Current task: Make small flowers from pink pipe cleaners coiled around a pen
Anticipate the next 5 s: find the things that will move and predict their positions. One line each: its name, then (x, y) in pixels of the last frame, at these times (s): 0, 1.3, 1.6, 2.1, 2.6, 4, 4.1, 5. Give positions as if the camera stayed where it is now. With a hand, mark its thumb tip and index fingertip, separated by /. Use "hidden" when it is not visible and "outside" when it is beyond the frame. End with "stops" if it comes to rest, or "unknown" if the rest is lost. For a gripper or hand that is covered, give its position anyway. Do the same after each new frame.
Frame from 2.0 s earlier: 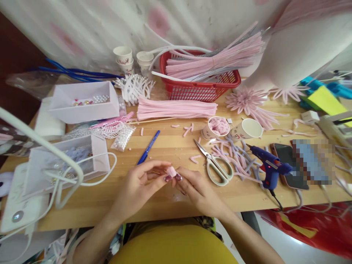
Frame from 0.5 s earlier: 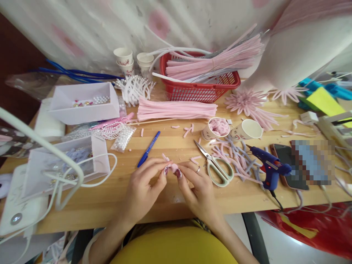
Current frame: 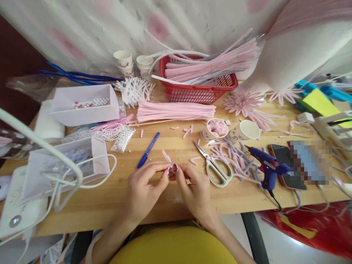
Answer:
small pink pipe cleaner flower: (172, 169) (169, 170) (168, 171) (171, 171) (175, 167) (181, 168) (184, 168) (190, 176)
left hand: (166, 170)/(172, 169) (166, 169)/(168, 176) (163, 164)/(166, 174) (167, 168)/(169, 178) (169, 164)/(172, 167) (178, 176)/(178, 181) (182, 177)/(181, 182) (186, 180)/(187, 189)
right hand: (176, 170)/(170, 171) (174, 171)/(165, 168) (172, 174)/(163, 166) (172, 175)/(171, 181) (176, 173)/(179, 183) (184, 168)/(181, 170) (185, 167)/(183, 176) (194, 173)/(190, 182)

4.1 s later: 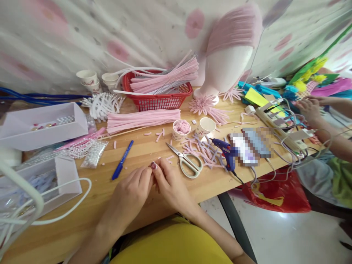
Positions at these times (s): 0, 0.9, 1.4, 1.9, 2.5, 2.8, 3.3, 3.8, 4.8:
small pink pipe cleaner flower: (153, 166) (159, 172) (160, 170) (153, 169) (153, 167) (151, 166) (149, 165) (153, 163) (149, 167)
left hand: (152, 175)/(153, 180) (155, 177)/(157, 185) (157, 170)/(157, 185) (152, 163)/(152, 177) (152, 162)/(152, 176) (149, 158)/(151, 170) (147, 158)/(147, 170) (150, 159)/(151, 172) (149, 167)/(147, 178)
right hand: (153, 165)/(153, 175) (161, 169)/(160, 177) (162, 170)/(158, 175) (156, 167)/(153, 171) (157, 165)/(156, 162) (158, 165)/(151, 161) (154, 170)/(149, 162) (157, 165)/(151, 164) (151, 170)/(153, 164)

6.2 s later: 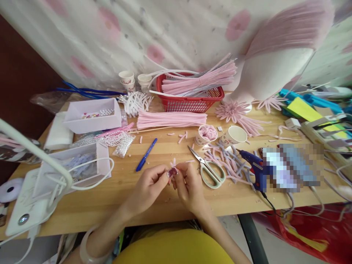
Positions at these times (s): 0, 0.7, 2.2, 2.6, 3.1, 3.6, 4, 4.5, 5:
small pink pipe cleaner flower: (173, 172) (171, 168) (170, 171) (168, 171) (169, 178) (169, 170) (167, 176) (171, 175) (166, 175)
left hand: (171, 171)/(167, 185) (170, 164)/(167, 177) (163, 179)/(170, 175) (165, 178)/(167, 179) (167, 176)/(167, 189) (168, 170)/(168, 177) (164, 180)/(166, 184) (165, 182)/(164, 186) (166, 175)/(163, 188)
right hand: (174, 172)/(173, 175) (173, 171)/(167, 168) (170, 166)/(169, 167) (170, 165)/(172, 174) (171, 176)/(172, 179) (175, 167)/(171, 172) (168, 172)/(172, 179) (170, 170)/(172, 177) (170, 173)/(167, 179)

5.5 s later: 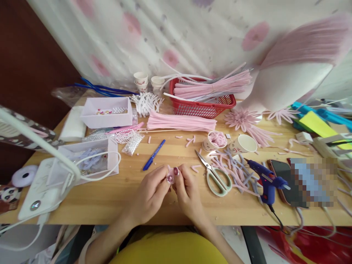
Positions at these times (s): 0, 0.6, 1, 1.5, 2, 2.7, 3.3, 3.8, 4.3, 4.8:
small pink pipe cleaner flower: (172, 175) (170, 179) (170, 176) (173, 174) (175, 177) (175, 169) (176, 175) (176, 176) (178, 179) (190, 187)
left hand: (171, 175)/(171, 188) (168, 172)/(166, 190) (167, 170)/(165, 185) (171, 173)/(172, 186) (172, 172)/(172, 187) (171, 171)/(167, 186) (174, 169)/(169, 185) (177, 170)/(175, 174) (179, 178)/(178, 183) (192, 187)/(190, 187)
right hand: (175, 171)/(176, 185) (172, 173)/(171, 192) (175, 170)/(171, 187) (176, 169)/(174, 187) (176, 171)/(175, 187) (185, 166)/(178, 180) (174, 179)/(178, 185) (175, 182)/(176, 188) (184, 184)/(180, 192) (196, 190)/(193, 198)

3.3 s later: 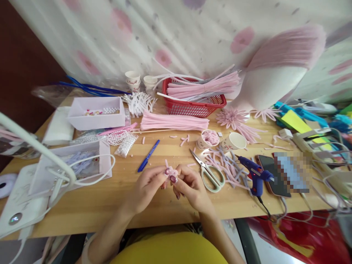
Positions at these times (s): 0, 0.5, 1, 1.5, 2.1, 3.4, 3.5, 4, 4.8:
small pink pipe cleaner flower: (172, 175) (172, 175) (174, 179) (186, 185) (184, 181) (180, 173) (179, 173) (178, 171) (177, 175)
left hand: (169, 169)/(165, 185) (173, 170)/(171, 174) (175, 177)/(174, 183) (188, 186)/(186, 186) (188, 179)/(187, 183) (180, 167)/(180, 173) (180, 166)/(179, 172) (178, 170)/(181, 172) (178, 167)/(179, 175)
right hand: (170, 179)/(174, 185) (171, 182)/(172, 188) (180, 183)/(177, 191) (192, 188)/(189, 196) (192, 179)/(186, 189) (186, 169)/(183, 183) (183, 170)/(182, 183) (181, 169)/(181, 179) (179, 168)/(178, 182)

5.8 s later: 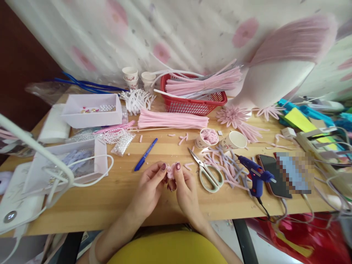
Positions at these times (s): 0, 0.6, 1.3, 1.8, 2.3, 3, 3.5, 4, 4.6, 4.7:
small pink pipe cleaner flower: (171, 172) (169, 172) (168, 168) (167, 166) (168, 167) (142, 160) (155, 194) (174, 195) (172, 185) (170, 181)
scissors with pale green handles: (206, 170) (206, 170) (206, 170) (206, 170) (206, 170) (204, 170) (202, 198) (189, 211) (186, 198) (183, 197)
left hand: (168, 166)/(168, 175) (168, 166)/(167, 172) (167, 166)/(169, 168) (165, 162)/(166, 166) (166, 168)/(170, 169) (142, 161)/(142, 155) (149, 187)/(151, 189) (163, 188)/(172, 189) (161, 174)/(169, 180) (158, 171)/(167, 178)
right hand: (175, 165)/(170, 181) (173, 169)/(170, 183) (171, 167)/(170, 180) (169, 165)/(168, 178) (174, 168)/(169, 180) (209, 179)/(209, 174) (209, 221)/(198, 205) (182, 246)/(176, 198) (182, 208)/(187, 200) (180, 203)/(188, 198)

